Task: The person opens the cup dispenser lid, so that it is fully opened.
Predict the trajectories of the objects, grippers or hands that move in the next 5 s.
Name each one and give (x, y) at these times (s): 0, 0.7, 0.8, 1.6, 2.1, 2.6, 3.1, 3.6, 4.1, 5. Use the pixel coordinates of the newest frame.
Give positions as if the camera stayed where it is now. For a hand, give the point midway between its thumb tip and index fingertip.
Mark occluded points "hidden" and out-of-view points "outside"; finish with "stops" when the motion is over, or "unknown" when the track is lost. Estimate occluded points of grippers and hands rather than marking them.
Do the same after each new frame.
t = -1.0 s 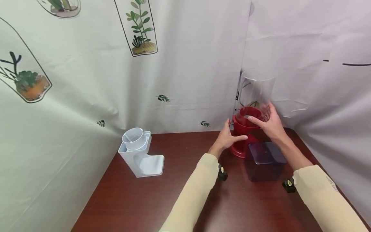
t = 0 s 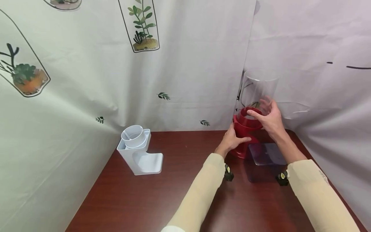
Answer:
red dispenser base: (246, 133) (240, 133) (238, 133) (225, 138) (221, 143) (217, 149) (214, 157) (210, 165) (207, 172) (207, 173)
clear plastic cylinder lid: (256, 97) (250, 97) (246, 97) (231, 103) (225, 107) (219, 113) (215, 120) (211, 126) (208, 132) (208, 132)
left hand: (243, 130) (236, 130) (234, 131) (220, 135) (216, 140) (212, 145) (208, 154) (204, 162) (201, 168) (196, 160)
right hand: (258, 102) (251, 103) (248, 104) (231, 109) (225, 115) (221, 121) (215, 129) (211, 137) (208, 145) (211, 138)

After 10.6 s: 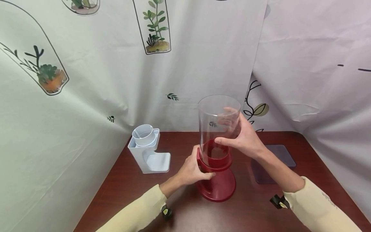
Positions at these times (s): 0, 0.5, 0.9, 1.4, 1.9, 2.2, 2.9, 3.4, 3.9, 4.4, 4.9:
clear plastic cylinder lid: (218, 130) (218, 130) (217, 131) (217, 130) (220, 128) (221, 127) (223, 126) (224, 125) (229, 123) (233, 123) (237, 122)
right hand: (218, 125) (218, 125) (217, 127) (218, 124) (220, 120) (222, 119) (224, 117) (226, 116) (231, 114) (234, 113) (238, 113)

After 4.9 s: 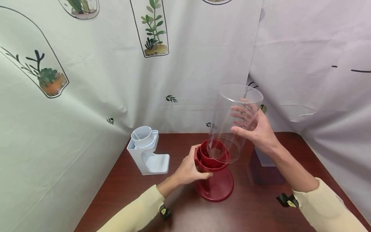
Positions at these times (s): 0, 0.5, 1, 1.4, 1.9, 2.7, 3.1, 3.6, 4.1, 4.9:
red dispenser base: (214, 171) (211, 169) (208, 166) (203, 164) (197, 160) (191, 158) (189, 156) stops
clear plastic cylinder lid: (234, 123) (238, 123) (242, 124) (244, 126) (242, 132) (238, 142) (235, 146) (234, 149) (233, 150) (232, 153)
left hand: (206, 161) (203, 159) (199, 157) (194, 155) (188, 151) (182, 150) (180, 148) stops
right hand: (234, 114) (239, 114) (244, 115) (246, 118) (244, 123) (240, 136) (236, 140) (235, 143) (233, 145) (233, 148)

